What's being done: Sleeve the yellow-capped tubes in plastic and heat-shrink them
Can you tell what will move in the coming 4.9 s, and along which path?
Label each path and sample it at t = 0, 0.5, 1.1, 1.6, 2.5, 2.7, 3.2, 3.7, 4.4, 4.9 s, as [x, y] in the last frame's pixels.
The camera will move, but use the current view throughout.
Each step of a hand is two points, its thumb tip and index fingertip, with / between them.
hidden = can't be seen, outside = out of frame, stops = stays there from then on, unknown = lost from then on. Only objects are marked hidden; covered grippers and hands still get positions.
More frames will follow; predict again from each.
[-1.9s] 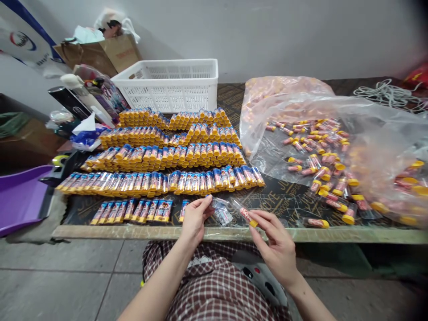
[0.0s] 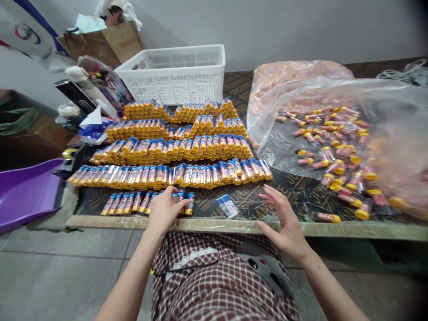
yellow-capped tube: [327, 218] [327, 218] [306, 201] [262, 205] [243, 216] [238, 214] [244, 226] [243, 226] [170, 198] hidden
blue-topped plastic sleeve: hidden [227, 206] [231, 207] [228, 197] [228, 204] [230, 205] [242, 221] [241, 220] [170, 195] hidden
left hand: [189, 199]/[178, 195] [221, 202]/[218, 202] [222, 202]/[221, 204] [229, 200]/[221, 195] [222, 192]/[220, 198] [230, 197]/[225, 195] [249, 222]/[246, 220] [248, 222]/[244, 220] [182, 198]/[171, 196] [223, 204]/[221, 203]
right hand: [259, 219]/[264, 191] [330, 201]/[330, 197] [302, 203]/[301, 202] [270, 215]/[266, 204] [255, 228]/[251, 217] [254, 228]/[245, 216] [250, 240]/[246, 204] [248, 241]/[248, 203] [259, 216]/[273, 186] [304, 163]/[316, 152]

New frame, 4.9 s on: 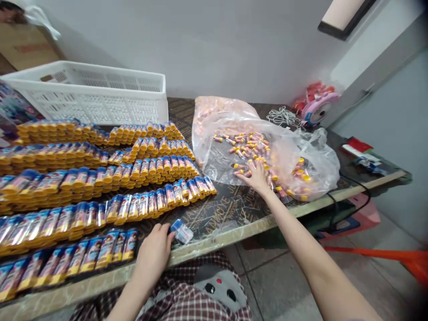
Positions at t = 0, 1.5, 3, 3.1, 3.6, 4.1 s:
yellow-capped tube: hidden [214, 220] [196, 225] [193, 225] [185, 243] [187, 250]
blue-topped plastic sleeve: [181, 231] [178, 221] [171, 222] [171, 222] [182, 236] [186, 243]
left hand: [172, 230]/[172, 229] [176, 221]/[170, 217] [164, 215]/[164, 223] [163, 215]/[164, 223] [182, 230]/[182, 227] [189, 239]/[189, 238]
right hand: [239, 174]/[245, 165] [216, 224]/[217, 216] [206, 237]/[199, 227] [204, 239]/[196, 229] [197, 249]/[192, 221] [198, 261]/[188, 224]

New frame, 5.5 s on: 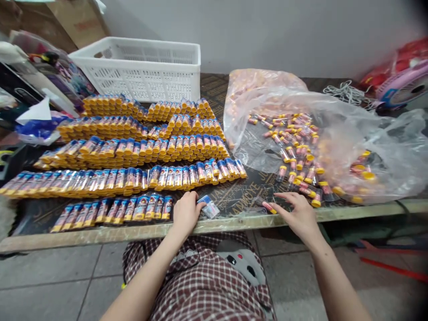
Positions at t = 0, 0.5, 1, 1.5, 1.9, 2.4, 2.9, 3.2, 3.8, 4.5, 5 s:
yellow-capped tube: [268, 207] [269, 197] [242, 203] [237, 203] [230, 205] [218, 211] [222, 224] [220, 225] [122, 204] hidden hidden
blue-topped plastic sleeve: [209, 206] [210, 207] [209, 206] [208, 201] [205, 196] [210, 203] [220, 219] [219, 219] [124, 201] hidden hidden
left hand: [204, 202]/[200, 203] [202, 201]/[200, 204] [203, 203]/[199, 202] [206, 198]/[202, 198] [203, 191]/[200, 195] [210, 196]/[207, 192] [227, 216]/[224, 215] [223, 216]/[221, 214] [144, 199]/[132, 203] [200, 200]/[197, 201] [203, 203]/[201, 207]
right hand: [271, 203]/[275, 197] [267, 198]/[267, 196] [248, 208]/[243, 202] [245, 210]/[240, 202] [240, 219]/[237, 208] [232, 222]/[223, 211] [230, 235]/[223, 202] [228, 236]/[222, 202] [235, 211]/[247, 180] [280, 167]/[290, 164] [272, 189]/[277, 186]

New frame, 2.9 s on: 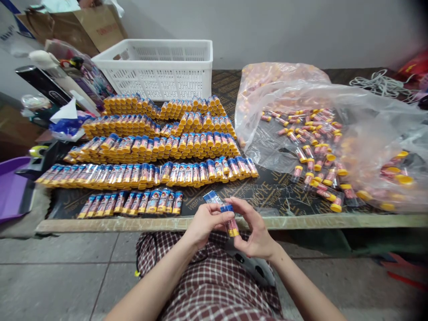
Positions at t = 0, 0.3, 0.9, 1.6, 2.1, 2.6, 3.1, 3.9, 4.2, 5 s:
yellow-capped tube: [231, 222] [229, 223] [138, 197] hidden hidden hidden hidden hidden hidden hidden
yellow-capped tube: hidden hidden hidden hidden [288, 189] [278, 196] [243, 204] [231, 219] [233, 224] [148, 199]
blue-topped plastic sleeve: [229, 217] [228, 217] [138, 194] hidden hidden hidden hidden hidden hidden hidden
blue-topped plastic sleeve: hidden hidden hidden [217, 203] [217, 203] [219, 200] [216, 195] [228, 211] [231, 218] [149, 195]
left hand: [236, 215]/[233, 213] [232, 215]/[230, 212] [155, 193]/[145, 197] [209, 197]/[205, 198] [212, 200]/[210, 204] [216, 197]/[209, 197] [212, 189]/[210, 191] [232, 207]/[229, 204] [238, 215]/[235, 212] [160, 193]/[151, 195]
right hand: [238, 234]/[232, 200] [236, 234]/[231, 201] [244, 210]/[258, 179] [294, 166]/[306, 164] [285, 190]/[290, 187] [276, 196]/[281, 188] [251, 216]/[251, 206] [239, 228]/[235, 202] [240, 237]/[232, 202] [250, 212]/[264, 181]

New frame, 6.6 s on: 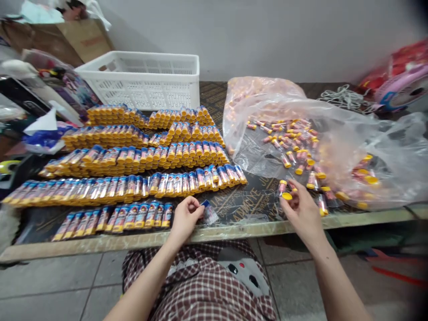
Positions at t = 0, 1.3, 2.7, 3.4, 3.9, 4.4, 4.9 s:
yellow-capped tube: [288, 195] [219, 229] [106, 221] hidden hidden hidden hidden
yellow-capped tube: [282, 187] [282, 187] hidden [260, 204] [255, 205] [232, 211] [224, 214]
blue-topped plastic sleeve: [208, 210] [218, 221] [110, 216] hidden hidden hidden hidden
blue-topped plastic sleeve: hidden hidden [208, 213] [208, 213] [210, 213] [206, 202] [206, 205]
left hand: [205, 208]/[199, 209] [222, 220]/[220, 220] [113, 211]/[103, 218] [201, 209]/[199, 211] [205, 210]/[203, 212] [203, 199]/[200, 199] [197, 196]/[196, 202]
right hand: [279, 198]/[283, 181] [229, 237]/[224, 206] unknown

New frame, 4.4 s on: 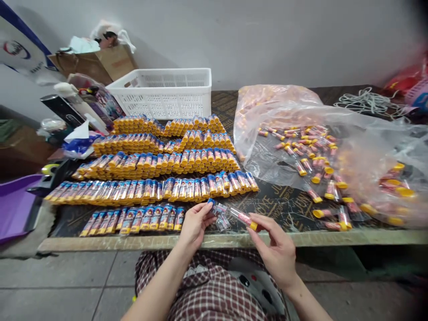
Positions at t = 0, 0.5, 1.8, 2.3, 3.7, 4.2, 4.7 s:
yellow-capped tube: [243, 218] [234, 222] [229, 226] [237, 238] hidden hidden hidden
yellow-capped tube: [322, 213] [322, 213] [322, 213] [322, 213] [317, 213] [303, 214] [283, 217]
blue-topped plastic sleeve: [218, 208] [218, 211] [222, 214] [236, 233] hidden hidden hidden
blue-topped plastic sleeve: hidden hidden hidden hidden [218, 219] [221, 219] [219, 210]
left hand: [215, 204]/[212, 205] [210, 202]/[208, 207] [223, 211]/[218, 207] [240, 230]/[238, 231] [186, 211]/[188, 213] [218, 216]/[215, 214] [216, 212]/[215, 214]
right hand: [253, 231]/[251, 221] [244, 235]/[239, 225] [242, 237]/[231, 225] [245, 254]/[237, 216] [318, 214]/[316, 213] unknown

